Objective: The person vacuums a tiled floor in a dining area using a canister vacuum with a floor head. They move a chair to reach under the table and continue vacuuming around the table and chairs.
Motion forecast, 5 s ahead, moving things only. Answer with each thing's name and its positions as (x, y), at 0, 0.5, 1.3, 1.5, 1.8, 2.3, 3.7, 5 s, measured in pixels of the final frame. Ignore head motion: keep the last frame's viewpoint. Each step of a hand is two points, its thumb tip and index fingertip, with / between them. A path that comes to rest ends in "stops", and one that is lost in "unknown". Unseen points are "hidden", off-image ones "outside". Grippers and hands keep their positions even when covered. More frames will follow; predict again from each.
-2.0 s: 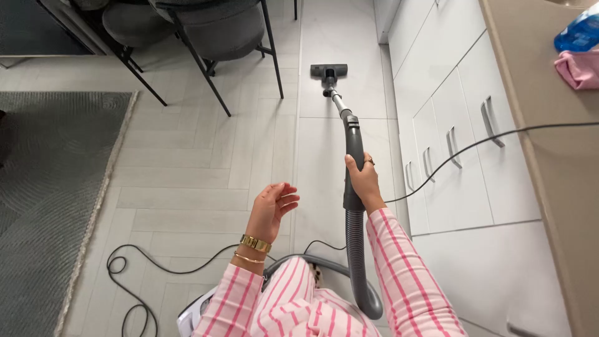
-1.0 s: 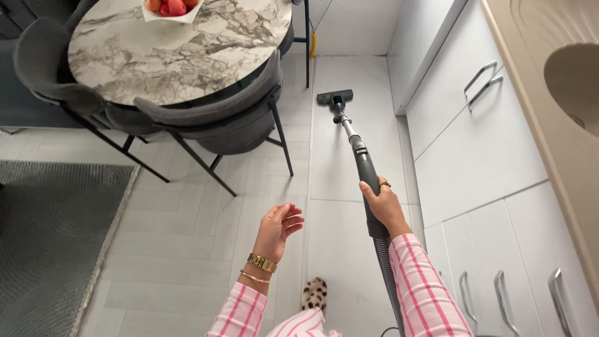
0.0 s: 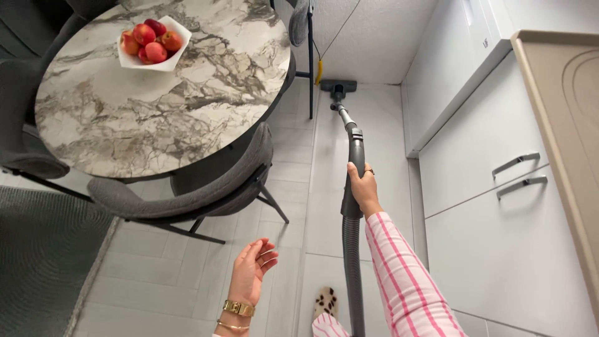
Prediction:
canister vacuum with grey handle, wand and floor head: (356, 137) (366, 135) (337, 208) (341, 241) (352, 315) (333, 261) (353, 183) (306, 302)
left hand: (260, 243)/(267, 241) (304, 213)/(311, 215) (336, 194)/(335, 209) (349, 222)/(352, 228) (363, 283)/(359, 290) (336, 262)/(347, 261) (325, 193)/(332, 193) (320, 280)/(326, 280)
right hand: (350, 164)/(353, 167) (366, 168)/(375, 168) (324, 264)/(348, 261) (318, 312)/(328, 301) outside (321, 319)/(322, 308) (337, 222)/(361, 220) outside

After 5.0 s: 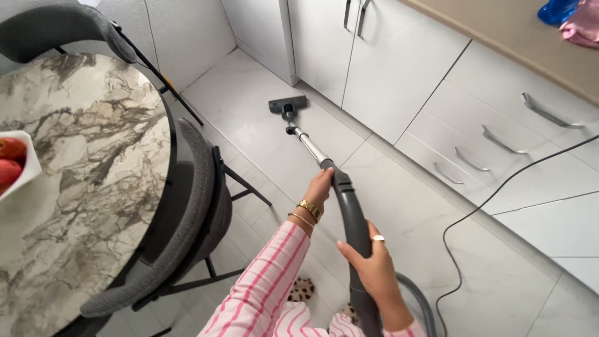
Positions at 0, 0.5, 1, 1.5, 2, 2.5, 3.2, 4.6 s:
canister vacuum with grey handle, wand and floor head: (340, 180) (305, 174) (341, 259) outside (327, 312) (316, 190) (307, 281) (326, 307)
left hand: (331, 168)/(334, 170) (307, 158)/(308, 163) (340, 214)/(340, 220) (378, 328)/(368, 322) (314, 282)/(311, 273) (261, 247)/(268, 239) (304, 269)/(306, 257) (316, 308)/(318, 297)
right hand: (340, 243)/(355, 224) (314, 231)/(329, 201) outside/(375, 319) outside outside (303, 228)/(327, 220) outside/(323, 325) outside

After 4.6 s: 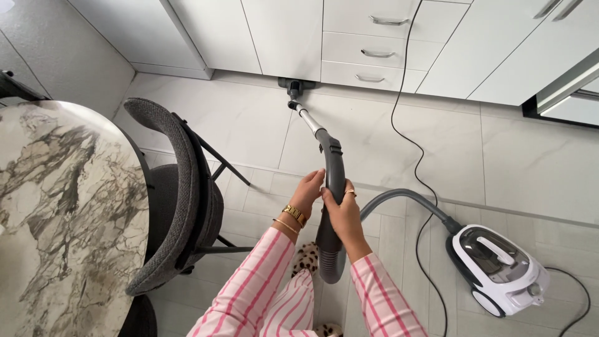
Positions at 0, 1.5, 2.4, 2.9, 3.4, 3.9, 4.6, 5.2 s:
canister vacuum with grey handle, wand and floor head: (330, 147) (364, 184) (425, 265) (389, 176) (377, 181) (441, 261) outside (382, 222)
left hand: (326, 169)/(324, 172) (367, 187)/(358, 187) (396, 222)/(401, 226) (366, 187)/(359, 188) (338, 184)/(333, 182) (396, 226)/(390, 229) (429, 264)/(426, 268) (362, 197)/(367, 203)
right hand: (321, 188)/(342, 181) (361, 236)/(383, 222) outside (371, 211)/(380, 212) (375, 227)/(392, 207) (436, 336)/(446, 312) outside (421, 307)/(425, 270)

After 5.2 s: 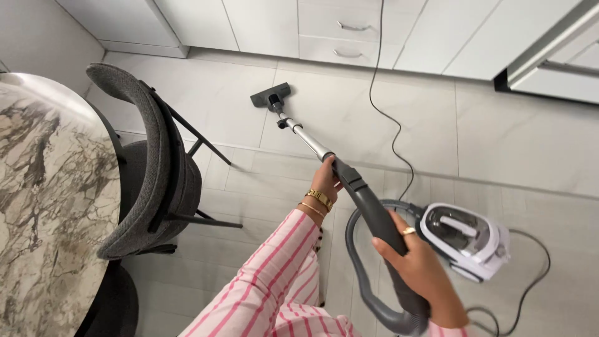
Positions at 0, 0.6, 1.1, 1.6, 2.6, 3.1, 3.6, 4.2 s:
canister vacuum with grey handle, wand and floor head: (348, 176) (342, 103) (461, 221) (522, 298) (387, 239) (342, 134) (314, 69) (295, 24)
left hand: (332, 158)/(337, 164) (326, 132)/(334, 142) (395, 177)/(390, 181) (451, 236)/(424, 234) (343, 236)/(349, 233) (214, 203)/(216, 201) (146, 161)/(175, 177) (172, 184)/(181, 189)
right hand: (377, 241)/(384, 212) (369, 144)/(377, 130) (566, 313)/(555, 270) outside (432, 282)/(420, 267) (372, 149)/(377, 166) (308, 54)/(299, 80) (288, 18)/(286, 35)

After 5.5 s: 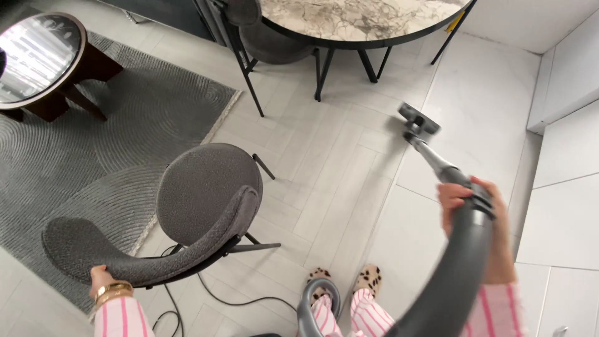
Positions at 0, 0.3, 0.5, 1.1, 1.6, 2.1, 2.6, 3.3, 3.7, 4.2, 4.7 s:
canister vacuum with grey handle, wand and floor head: (465, 189) (387, 177) (369, 180) (397, 176) (416, 205) (430, 121) (428, 79) (423, 121) (426, 207) (417, 256) (389, 223)
left hand: (104, 269)/(102, 287) (175, 203)/(157, 201) (273, 200)/(265, 190) (420, 215)/(391, 184) (458, 249)/(413, 224) (446, 139)/(415, 132) (418, 153)/(410, 144) (433, 176)/(401, 179) (442, 265)/(396, 253) (427, 325)/(380, 308) (422, 314)/(379, 302)
right hand: (473, 179)/(463, 185) (388, 168)/(378, 175) (366, 168)/(356, 175) (389, 152)/(381, 181) (393, 187)/(399, 200) (470, 161)/(450, 158) (442, 124)/(446, 105) (427, 171)/(432, 153) (409, 287)/(399, 265) (408, 323)/(394, 294) (384, 195)/(370, 200)

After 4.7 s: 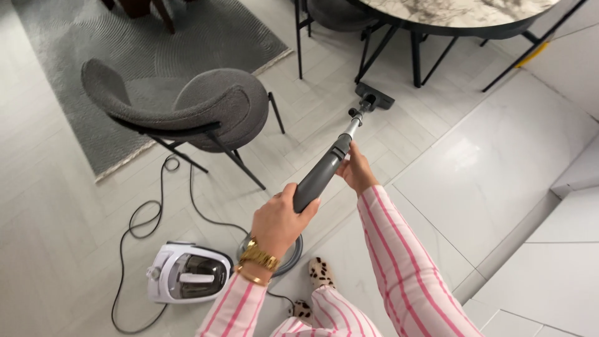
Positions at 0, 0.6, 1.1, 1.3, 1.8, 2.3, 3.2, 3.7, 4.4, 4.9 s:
canister vacuum with grey handle, wand and floor head: (339, 152) (274, 221) (244, 262) (279, 236) (370, 149) (398, 137) (290, 239) (277, 243) (380, 155) (354, 134)
left hand: (319, 203)/(294, 190) (209, 332)/(184, 295) outside outside/(185, 300) (343, 195)/(324, 172) (382, 176)/(364, 158) outside/(205, 301) outside/(191, 317) (329, 183)/(353, 160) (316, 174)/(321, 136)
right hand: (352, 140)/(342, 146) (295, 182)/(301, 186) (285, 216)/(289, 218) (308, 199)/(309, 202) (381, 145)/(367, 153) (393, 125)/(403, 142) (321, 199)/(320, 203) (315, 204)/(318, 207) (382, 174)/(373, 183) (364, 128)/(360, 134)

